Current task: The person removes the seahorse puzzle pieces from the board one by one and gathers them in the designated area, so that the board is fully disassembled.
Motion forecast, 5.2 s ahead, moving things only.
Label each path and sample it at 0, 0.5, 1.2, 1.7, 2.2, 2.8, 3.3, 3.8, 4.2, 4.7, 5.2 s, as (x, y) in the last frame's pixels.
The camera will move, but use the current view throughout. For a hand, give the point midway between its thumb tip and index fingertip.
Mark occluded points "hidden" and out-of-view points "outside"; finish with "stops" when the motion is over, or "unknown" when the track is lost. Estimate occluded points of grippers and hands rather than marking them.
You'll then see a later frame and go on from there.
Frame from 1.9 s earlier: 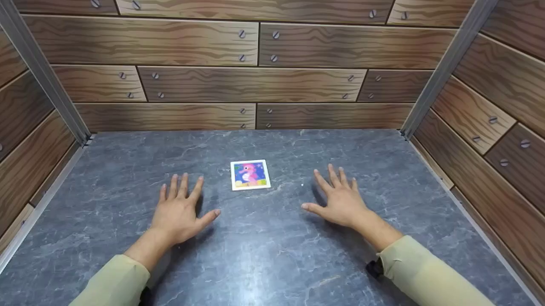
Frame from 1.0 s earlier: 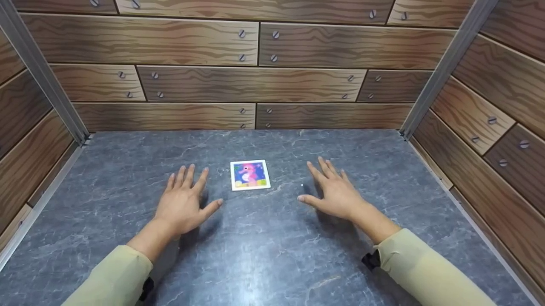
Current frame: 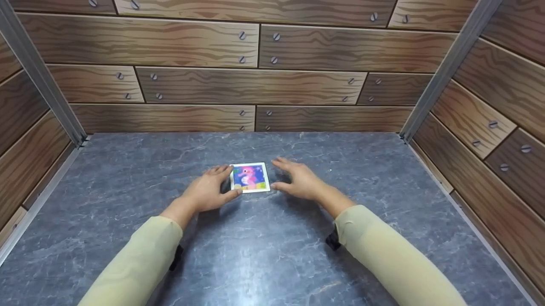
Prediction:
square seahorse puzzle board: (250, 178) (249, 178) (249, 177) (250, 181) (253, 188) (256, 196) (259, 201) (261, 207) (262, 211) (265, 216) (268, 222)
blue and green corner puzzle piece: (238, 171) (237, 171) (237, 171) (238, 174) (241, 181) (244, 188) (246, 193) (248, 199) (250, 203) (252, 208) (255, 212)
left hand: (246, 181) (244, 184) (245, 187) (246, 191) (249, 198) (252, 205) (254, 211) (256, 217) (257, 221) (259, 226) (262, 231)
right hand: (280, 177) (272, 185) (271, 188) (273, 192) (277, 199) (280, 205) (283, 211) (286, 217) unknown

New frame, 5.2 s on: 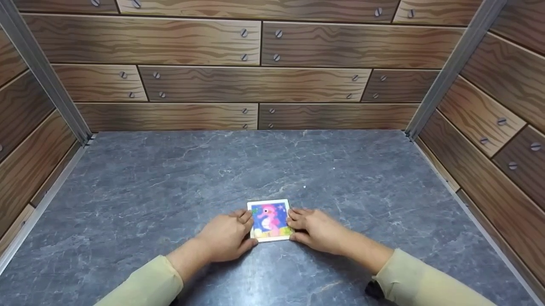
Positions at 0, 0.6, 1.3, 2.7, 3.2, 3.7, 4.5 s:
right hand: (296, 231) (298, 234) (292, 215) (271, 214) stops

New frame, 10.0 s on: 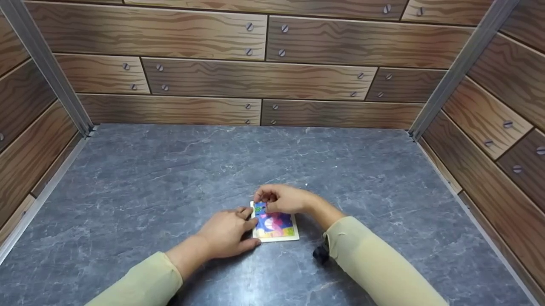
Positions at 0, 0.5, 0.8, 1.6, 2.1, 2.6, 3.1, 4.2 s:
blue and green corner puzzle piece: (260, 208) (260, 209) (260, 209) (260, 208) (260, 206) (265, 191) (283, 180) (301, 178)
right hand: (270, 210) (270, 212) (270, 212) (268, 211) (269, 207) (275, 194) (293, 183) (311, 181)

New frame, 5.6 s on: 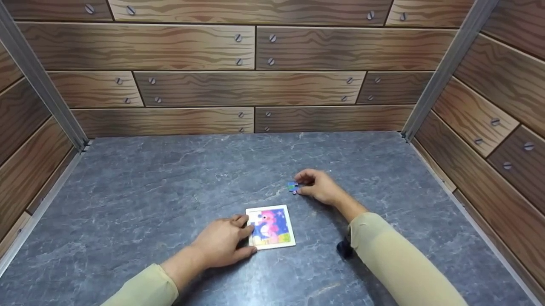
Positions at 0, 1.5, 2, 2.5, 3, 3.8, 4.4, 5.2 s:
right hand: (303, 189) (306, 187) (301, 189) (289, 199) (281, 208) (276, 217) stops

